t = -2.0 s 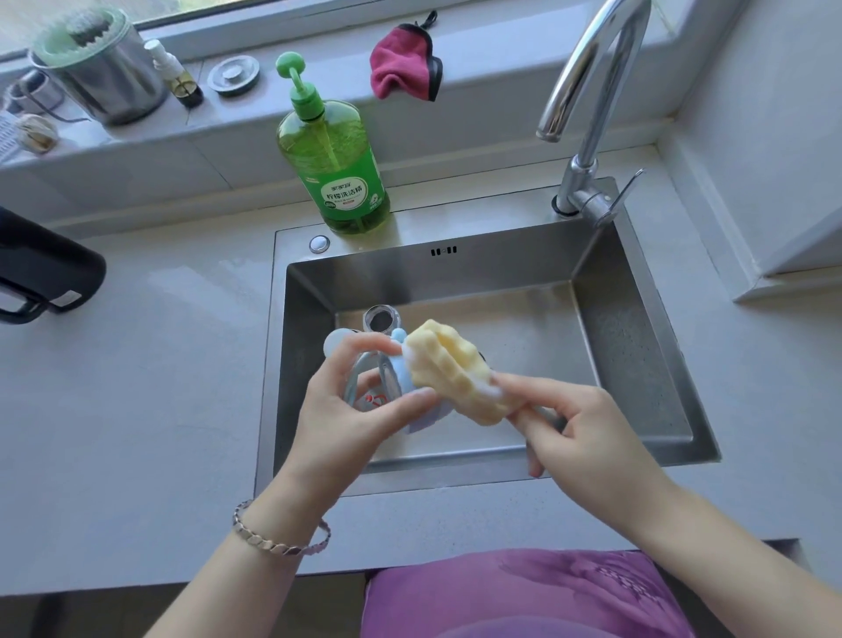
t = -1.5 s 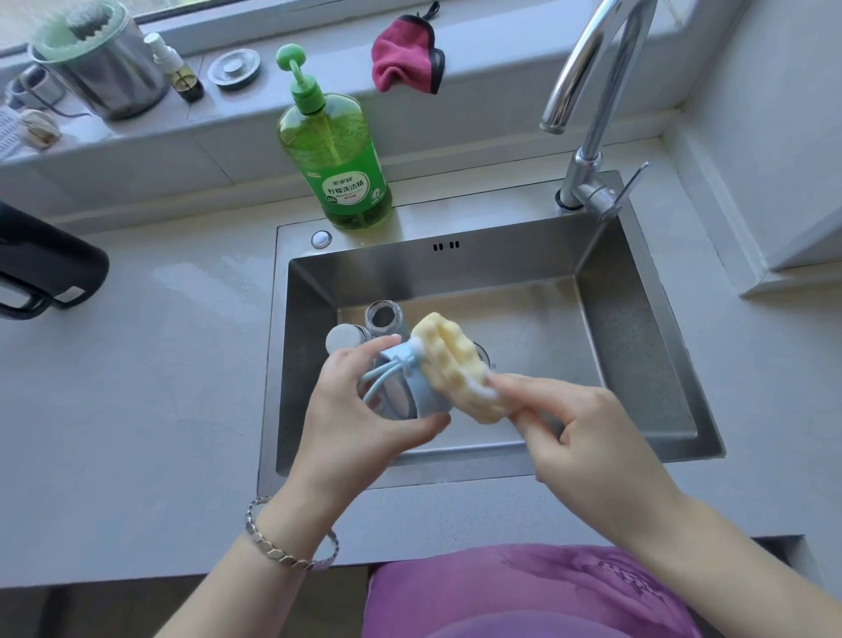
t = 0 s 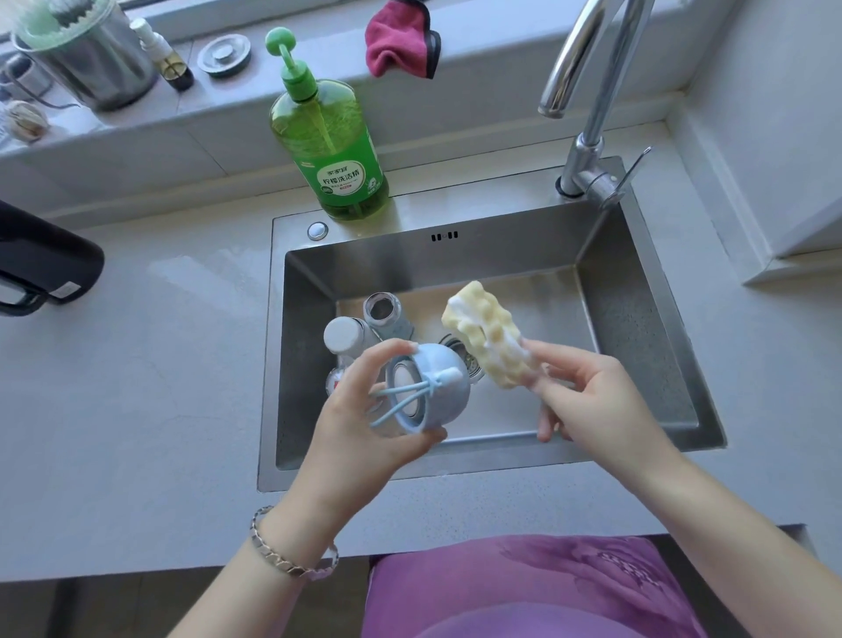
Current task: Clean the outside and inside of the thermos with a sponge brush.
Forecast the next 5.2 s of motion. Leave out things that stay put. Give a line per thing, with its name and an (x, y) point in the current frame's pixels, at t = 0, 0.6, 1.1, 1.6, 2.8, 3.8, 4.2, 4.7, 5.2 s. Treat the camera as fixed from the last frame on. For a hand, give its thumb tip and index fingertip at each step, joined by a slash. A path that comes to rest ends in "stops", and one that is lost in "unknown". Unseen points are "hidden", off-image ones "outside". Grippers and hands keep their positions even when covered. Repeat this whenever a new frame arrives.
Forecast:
light blue thermos lid with loop strap: (426, 387) (421, 382) (409, 342) (403, 362) (413, 398) (411, 374) (408, 372) (417, 377) (449, 303)
yellow sponge brush with blue handle: (491, 337) (460, 353) (471, 341) (492, 331) (451, 372) (484, 380) (467, 401) (467, 367) (585, 286)
left hand: (445, 437)/(426, 358) (451, 419)/(426, 339) (418, 386)/(394, 309) (435, 401)/(396, 326) (453, 433)/(428, 338) (432, 419)/(406, 323) (434, 414)/(412, 325) (447, 416)/(432, 326) (472, 320)/(445, 263)
right hand: (515, 364)/(499, 337) (515, 382)/(475, 363) (484, 367)/(465, 349) (541, 365)/(510, 343) (525, 383)/(466, 362) (544, 382)/(481, 375) (532, 423)/(464, 401) (518, 389)/(478, 373) (629, 277)/(597, 267)

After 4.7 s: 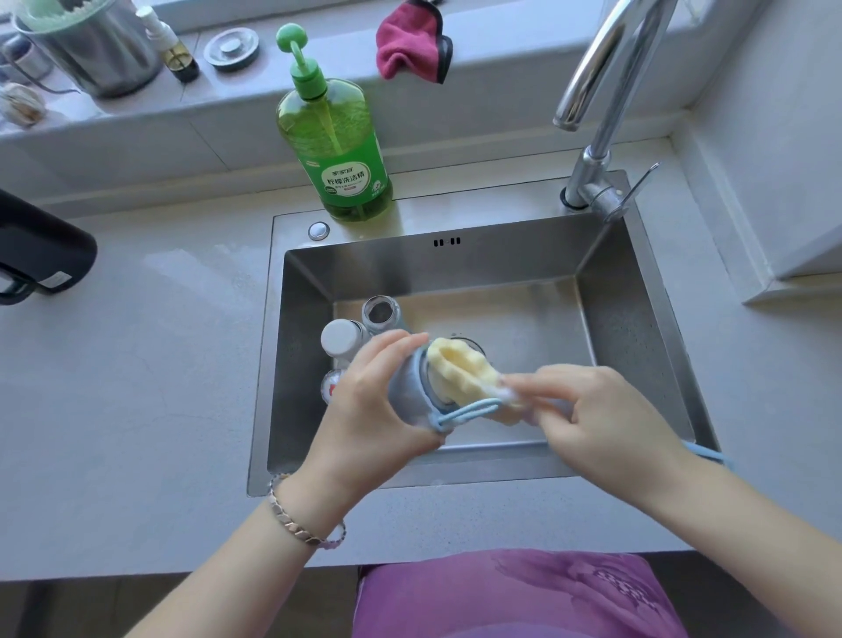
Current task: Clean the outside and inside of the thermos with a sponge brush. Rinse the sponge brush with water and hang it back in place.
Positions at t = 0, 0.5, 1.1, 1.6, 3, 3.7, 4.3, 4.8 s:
light blue thermos lid with loop strap: (420, 387) (452, 311) (481, 242) (482, 251) (386, 342) (390, 345) (391, 348) (392, 352)
yellow sponge brush with blue handle: (471, 378) (589, 299) (608, 184) (614, 194) (517, 254) (521, 251) (518, 267) (509, 263)
chrome faucet lever: (639, 185) (639, 185) (651, 168) (652, 185) (642, 192) stops
left hand: (449, 427)/(437, 335) (475, 329)/(450, 270) (508, 263)/(479, 205) (508, 272)/(479, 214) (421, 358)/(384, 313) (420, 359)/(383, 312) (425, 368)/(386, 320) (419, 369)/(384, 321)
right hand: (522, 403)/(482, 384) (634, 292)/(602, 280) (655, 161)/(644, 175) (663, 174)/(651, 185) (485, 243)/(480, 238) (512, 212)/(509, 251) (502, 253)/(479, 247) (503, 214)/(485, 256)

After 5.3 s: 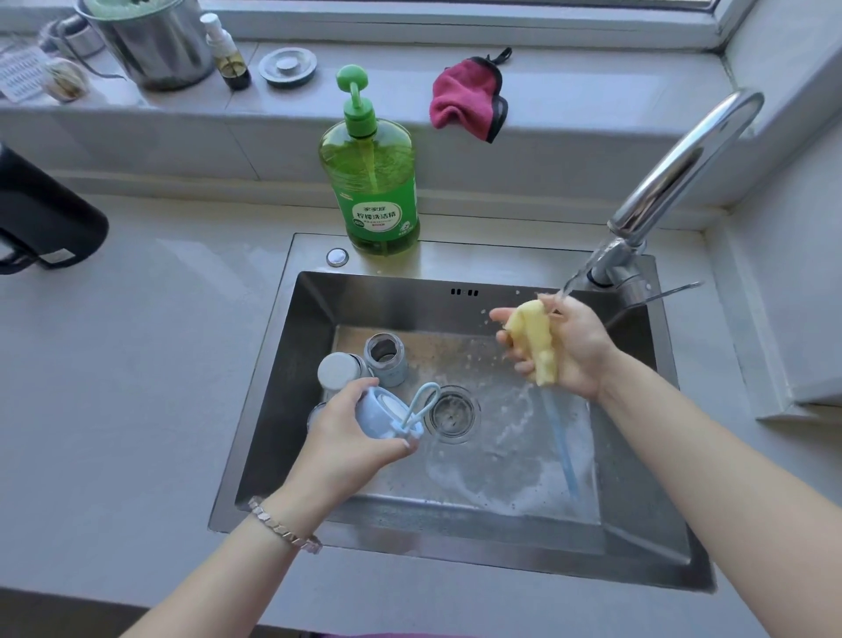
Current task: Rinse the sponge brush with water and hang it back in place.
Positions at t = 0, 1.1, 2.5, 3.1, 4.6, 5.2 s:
light blue thermos lid with loop strap: (388, 416) (387, 413) (392, 448) (382, 471) hidden hidden
yellow sponge brush with blue handle: (535, 343) (522, 343) (582, 395) (602, 430) hidden hidden
left hand: (415, 440)/(384, 376) (418, 436)/(384, 375) (418, 475)/(391, 410) (411, 506)/(386, 434) unknown
right hand: (533, 298)/(493, 322) (504, 302)/(521, 326) (559, 353)/(559, 397) (581, 400)/(595, 435) unknown

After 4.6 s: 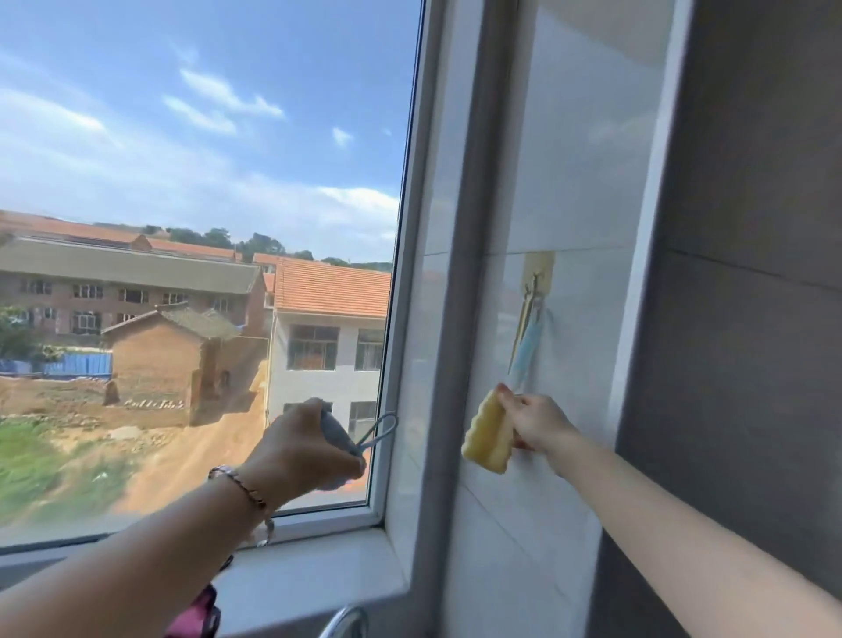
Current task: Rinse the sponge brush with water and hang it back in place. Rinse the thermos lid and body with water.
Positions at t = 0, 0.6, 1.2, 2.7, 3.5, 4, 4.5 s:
light blue thermos lid with loop strap: (338, 443) (347, 446) (281, 629) outside outside outside outside
yellow sponge brush with blue handle: (492, 431) (493, 401) (476, 406) hidden hidden hidden hidden
left hand: (359, 470)/(340, 426) (366, 471)/(350, 426) outside/(299, 577) outside outside outside outside
right hand: (493, 384)/(494, 411) (496, 356)/(493, 379) (420, 605)/(424, 569) outside outside outside outside

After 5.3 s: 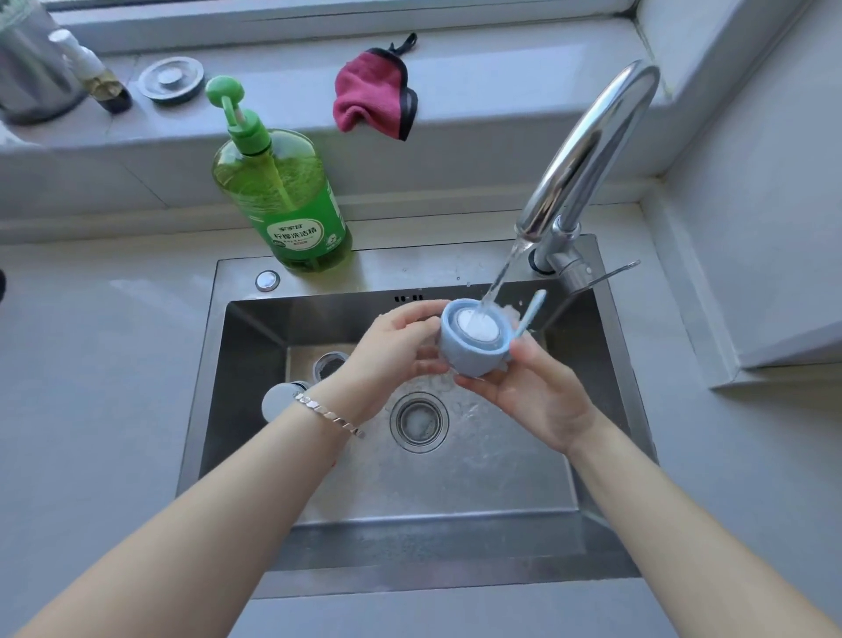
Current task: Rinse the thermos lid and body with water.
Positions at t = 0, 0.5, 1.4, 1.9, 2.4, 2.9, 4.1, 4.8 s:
light blue thermos lid with loop strap: (475, 337) (484, 361) (449, 364) (460, 359) (468, 354) (441, 441) (159, 352) (151, 362)
left hand: (438, 321)/(464, 309) (397, 363)/(417, 343) (339, 422)/(357, 410) (336, 431)/(355, 419) (332, 432)/(349, 420) (466, 503)/(424, 420) (177, 363)/(123, 327) (293, 439)/(272, 374)
right hand: (499, 343)/(464, 315) (461, 396)/(471, 332) (434, 404)/(457, 332) (456, 347)/(440, 361) (453, 357)/(456, 341) (428, 461)/(419, 435) (319, 436)/(311, 428) (369, 463)/(360, 456)

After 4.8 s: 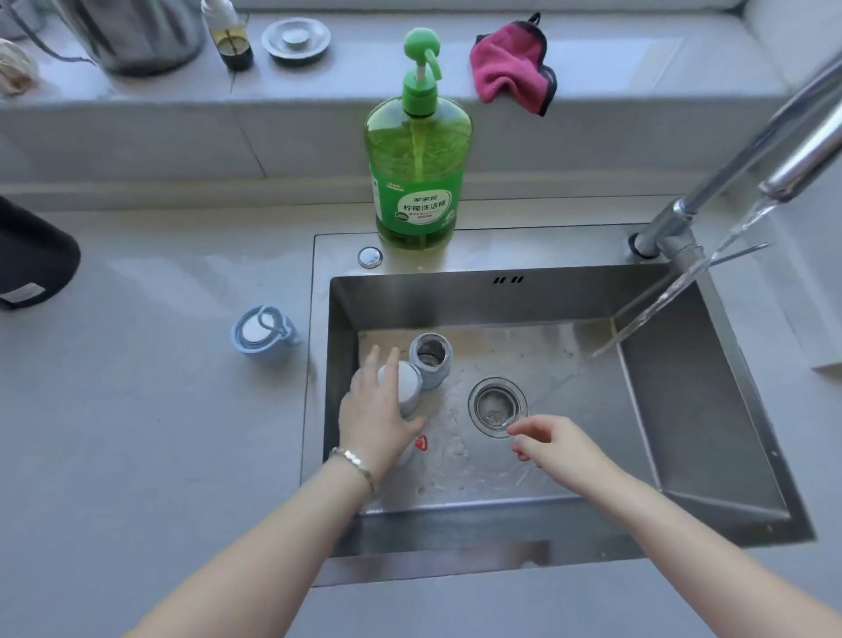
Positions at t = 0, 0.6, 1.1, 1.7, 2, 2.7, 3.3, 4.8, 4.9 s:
white round thermos lid: (400, 383) (542, 380) (621, 331) (617, 306) (635, 305) (630, 329) (640, 345) (620, 319) (619, 320)
left hand: (419, 416)/(392, 350) (581, 418)/(541, 332) (686, 366)/(621, 277) (642, 296)/(641, 307) (628, 263)/(657, 332) (610, 300)/(638, 354) (535, 391)/(546, 403) (519, 413)/(535, 423) (525, 413)/(538, 422)
right hand: (513, 438)/(501, 431) (587, 392)/(590, 355) (634, 289)/(614, 303) (657, 278)/(614, 313) (645, 308)/(651, 274) (636, 322)/(622, 305) (638, 374)/(637, 311) (606, 341)/(613, 287) (613, 346)/(618, 275)

